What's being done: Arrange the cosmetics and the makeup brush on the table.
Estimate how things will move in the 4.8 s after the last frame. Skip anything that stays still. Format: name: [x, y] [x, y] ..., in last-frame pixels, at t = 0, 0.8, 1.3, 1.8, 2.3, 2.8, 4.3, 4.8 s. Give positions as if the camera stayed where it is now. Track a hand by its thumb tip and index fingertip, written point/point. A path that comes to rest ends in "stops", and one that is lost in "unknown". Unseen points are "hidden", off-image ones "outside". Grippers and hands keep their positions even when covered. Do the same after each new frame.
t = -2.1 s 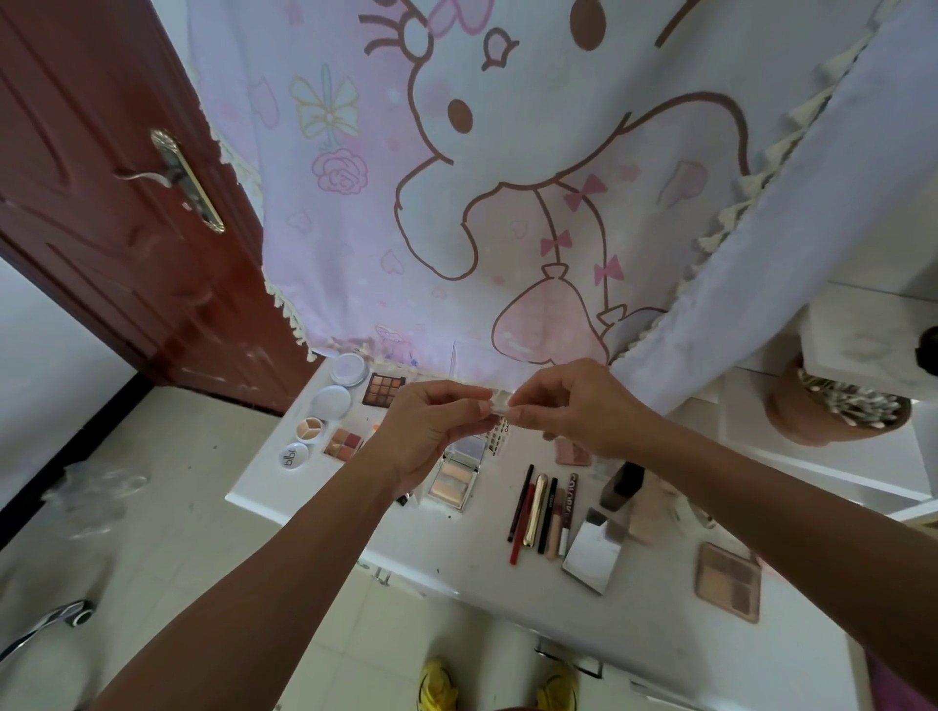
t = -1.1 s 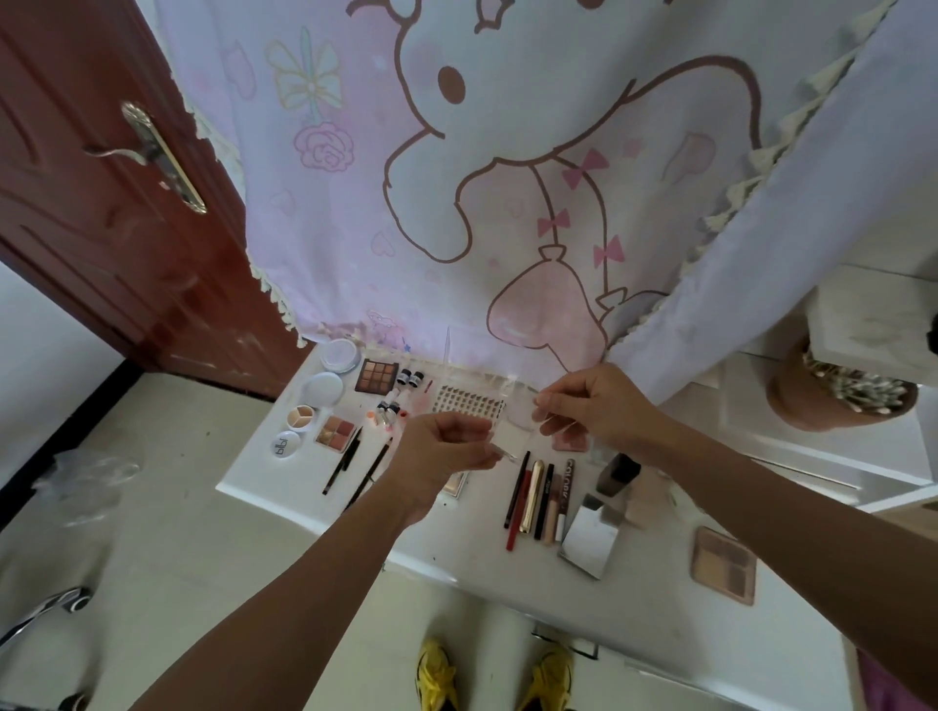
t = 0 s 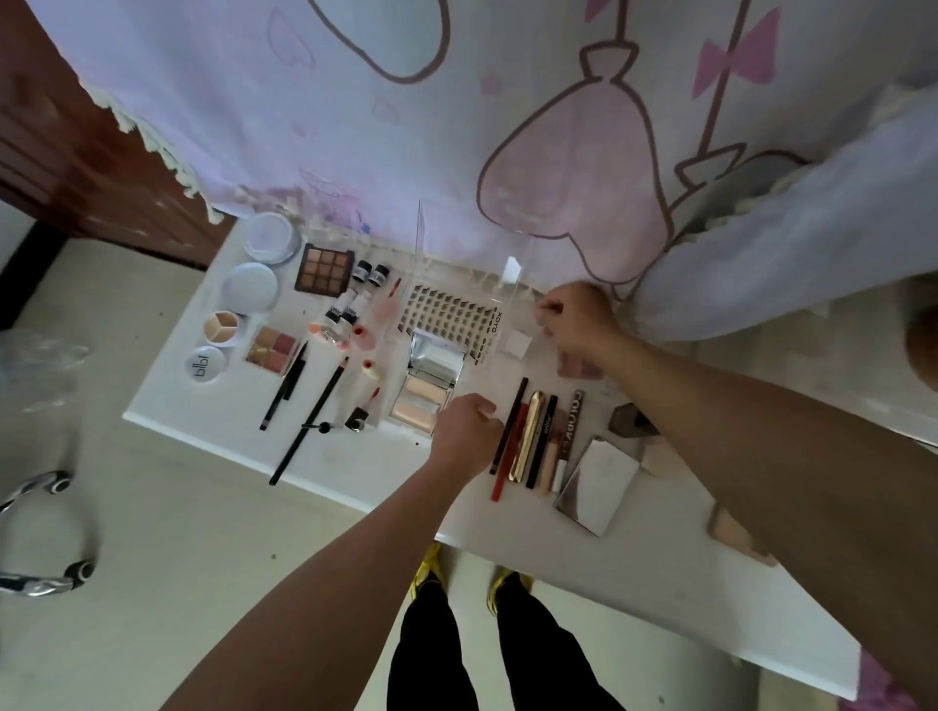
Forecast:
black makeup pencil: [509, 425] [513, 412] [499, 434] [498, 441] [490, 460] [466, 431] [461, 405] [467, 432]
left hand: [487, 423]/[494, 408] [496, 452]/[491, 449] [470, 470]/[463, 469] [471, 488]/[475, 492] [436, 472]/[445, 472] [403, 397]/[401, 451] [397, 352]/[381, 419] [430, 418]/[439, 441]
right hand: [544, 314]/[539, 324] [554, 388]/[546, 396] [526, 445]/[510, 428] [543, 447]/[534, 435] [526, 451]/[520, 452] [532, 429]/[516, 454] [531, 407]/[516, 436] [503, 443]/[506, 449]

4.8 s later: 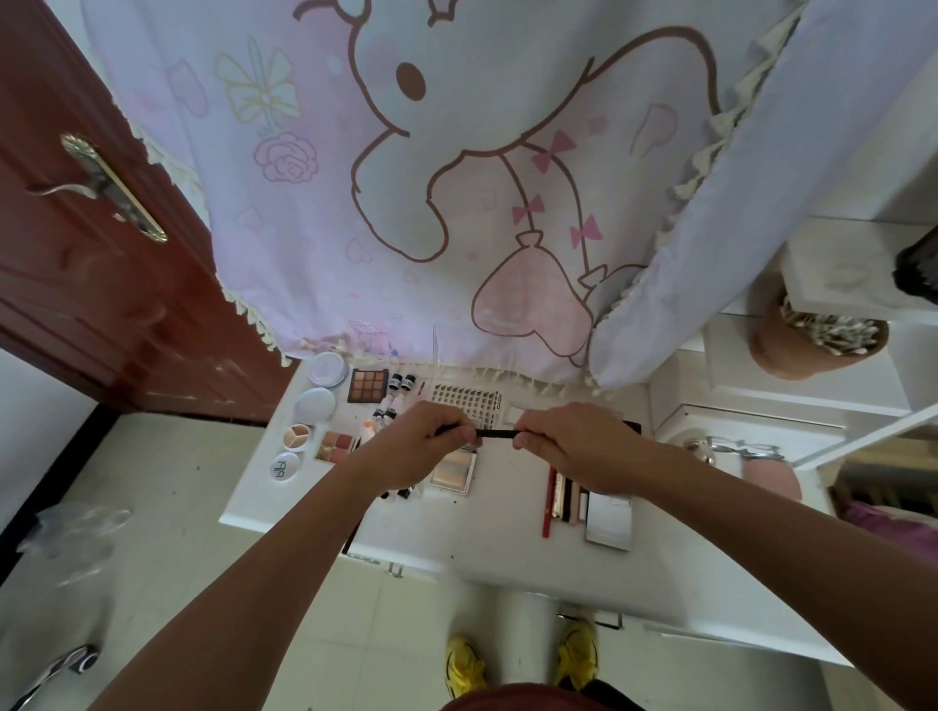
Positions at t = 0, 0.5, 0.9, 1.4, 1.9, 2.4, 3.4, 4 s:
black makeup pencil: [494, 432] [491, 420] [499, 418] [500, 424] [505, 420] [500, 422] [470, 439] [484, 501]
black pencil cap: hidden hidden hidden hidden hidden hidden [550, 415] [550, 480]
left hand: [471, 428]/[478, 445] [462, 412]/[464, 447] [457, 409]/[455, 445] [463, 422]/[465, 447] [480, 426]/[481, 452] [476, 426]/[478, 451] [454, 472]/[468, 473] [476, 517]/[477, 524]
right hand: [515, 432]/[519, 444] [518, 415]/[519, 434] [538, 396]/[539, 431] [536, 411]/[542, 434] [537, 413]/[534, 412] [529, 406]/[530, 422] [567, 423]/[564, 415] [563, 490]/[560, 479]

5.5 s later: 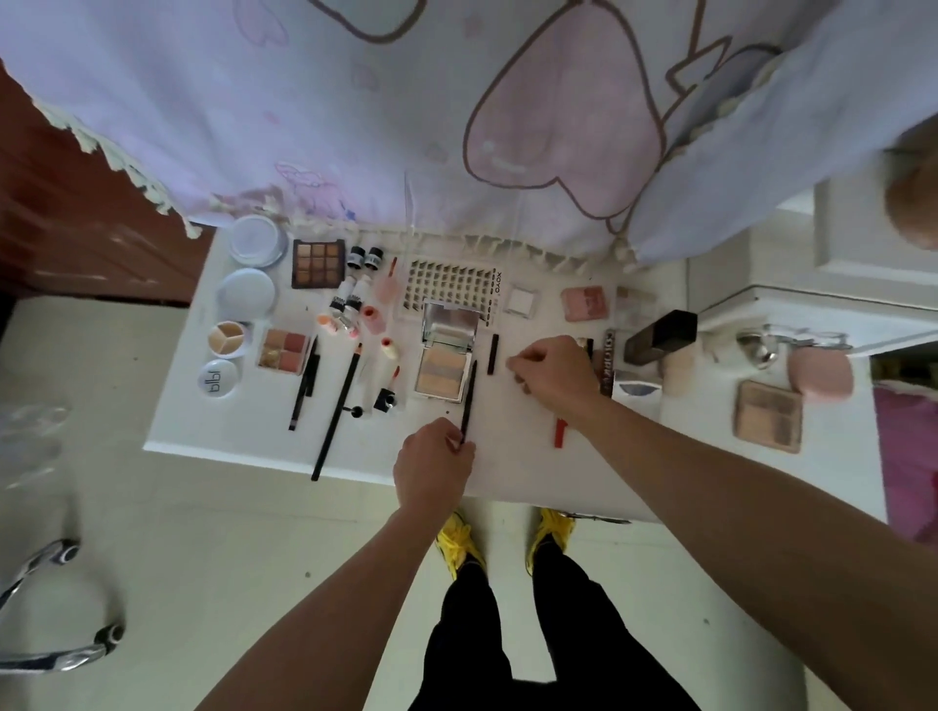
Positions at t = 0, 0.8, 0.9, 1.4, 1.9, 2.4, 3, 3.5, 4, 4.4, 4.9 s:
red makeup pencil: [560, 431] [560, 431] [560, 431] [569, 387] [563, 388] [523, 378] [516, 364] [504, 321] [487, 304] [513, 396] [509, 378]
red pencil cap: hidden hidden hidden hidden hidden hidden hidden [595, 317] [607, 294] [588, 366] [545, 364]
left hand: [467, 440]/[461, 438] [562, 446]/[543, 433] [560, 444]/[543, 435] [562, 415]/[545, 415] [526, 413]/[523, 411] [490, 378]/[495, 376] [495, 356]/[463, 381] [487, 318]/[457, 340] [466, 317]/[469, 339] [498, 425]/[507, 429] [500, 396]/[501, 395]
right hand: [508, 361]/[512, 373] [575, 384]/[574, 364] [573, 384]/[567, 364] [597, 392]/[586, 375] [602, 372]/[594, 376] [554, 344]/[556, 376] [569, 343]/[561, 383] [606, 316]/[613, 341] [617, 308]/[610, 306] [592, 372]/[587, 375] [539, 373]/[541, 378]

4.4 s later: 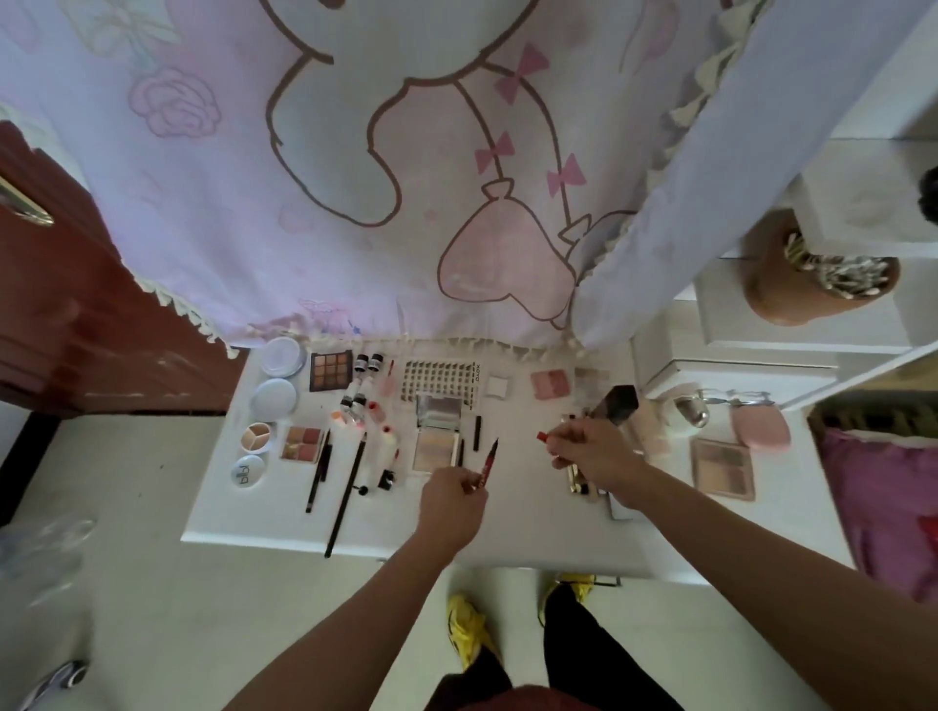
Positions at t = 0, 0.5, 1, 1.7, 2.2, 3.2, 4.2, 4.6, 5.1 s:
red pencil cap: [544, 437] [519, 441] [506, 446] stops
gold mascara tube: [573, 475] [573, 475] [573, 475] [570, 452] [558, 445] [530, 408] [512, 406] stops
left hand: [478, 493]/[487, 496] [484, 472]/[485, 470] [492, 499]/[487, 490] [484, 500]/[478, 487] [465, 500]/[461, 489] [478, 405]/[492, 407] [464, 398]/[483, 398] [460, 398]/[478, 398] [457, 403]/[476, 403]
right hand: [549, 442]/[546, 445] [515, 448]/[519, 453] [499, 457]/[510, 460] [559, 440]/[575, 452] [553, 454]/[573, 461] [553, 417]/[538, 396] [549, 391]/[543, 403] [546, 400]/[538, 400] [556, 420]/[547, 401]

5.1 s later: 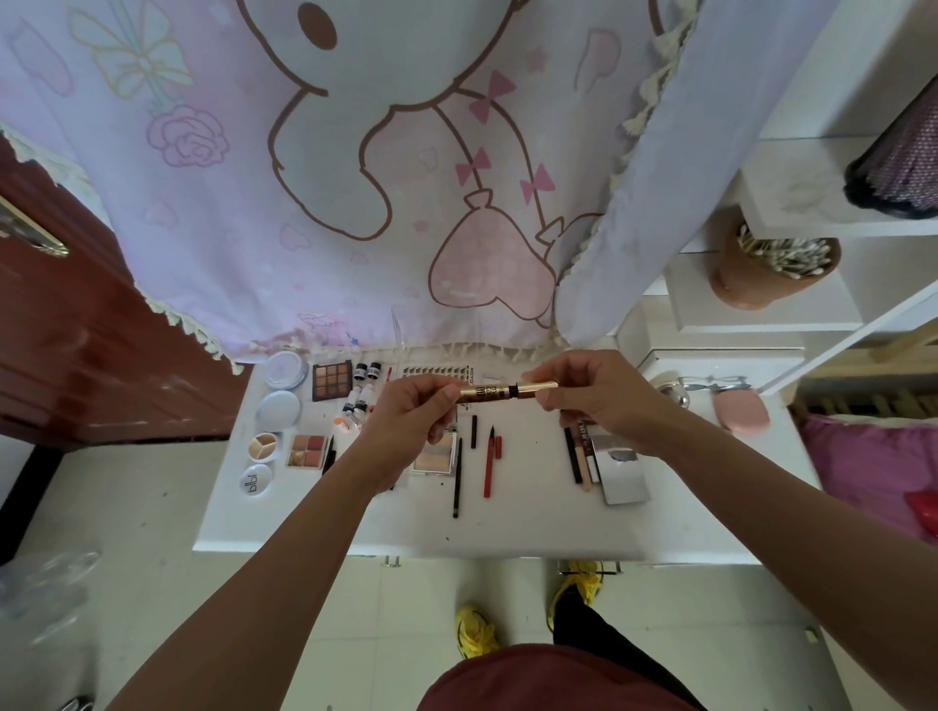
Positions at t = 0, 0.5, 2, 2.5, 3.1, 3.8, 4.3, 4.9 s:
gold mascara tube: [501, 391] [490, 392] [520, 462] stops
small pink blush compact: [540, 379] [540, 379] [540, 379] [540, 379] [541, 381] [520, 365] [499, 355] [485, 344]
left hand: [450, 391]/[468, 390] [446, 392]/[465, 391] [523, 480]/[514, 481] [522, 475]/[512, 479] [499, 442]/[491, 443] [473, 415]/[472, 418] [478, 362]/[471, 355] [456, 344]/[463, 333]
right hand: [542, 401]/[533, 385] [552, 385]/[547, 380] [513, 416]/[518, 405] [507, 416]/[512, 408] [538, 366]/[540, 362] [519, 382]/[519, 357] [502, 378]/[499, 337] [506, 344]/[498, 343]

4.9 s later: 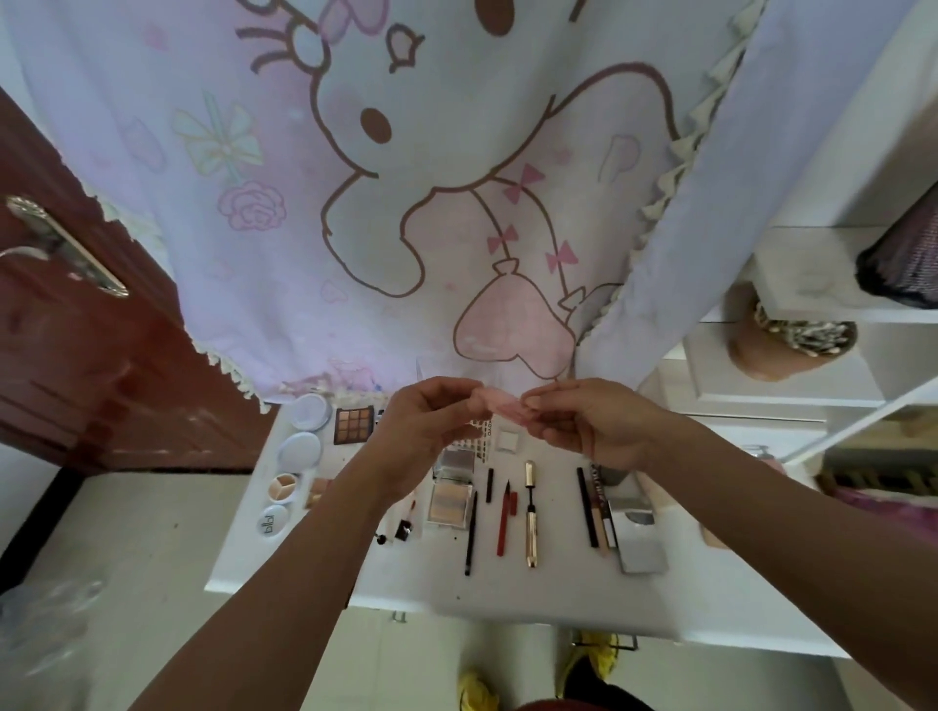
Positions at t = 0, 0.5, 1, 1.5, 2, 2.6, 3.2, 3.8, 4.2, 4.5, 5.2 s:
small pink blush compact: [506, 405] [499, 409] [524, 397] [518, 399] [538, 398] [530, 389] [528, 400] [536, 401] [534, 391] [527, 396] [519, 396]
left hand: [480, 406]/[486, 393] [477, 404]/[483, 391] [500, 391]/[497, 384] [496, 401]/[496, 384] [520, 396]/[504, 383] [515, 399]/[507, 383] [518, 414]/[516, 386] [512, 406]/[520, 378] [528, 420]/[515, 375] [507, 402]/[517, 382] [487, 386]/[494, 377]
right hand: [527, 407]/[519, 405] [509, 421]/[500, 405] [525, 406]/[520, 392] [526, 398]/[523, 382] [541, 403]/[547, 390] [543, 394]/[541, 380] [548, 405]/[537, 396] [558, 401]/[550, 396] [550, 395]/[538, 370] [554, 421]/[534, 384] [550, 405]/[544, 395]

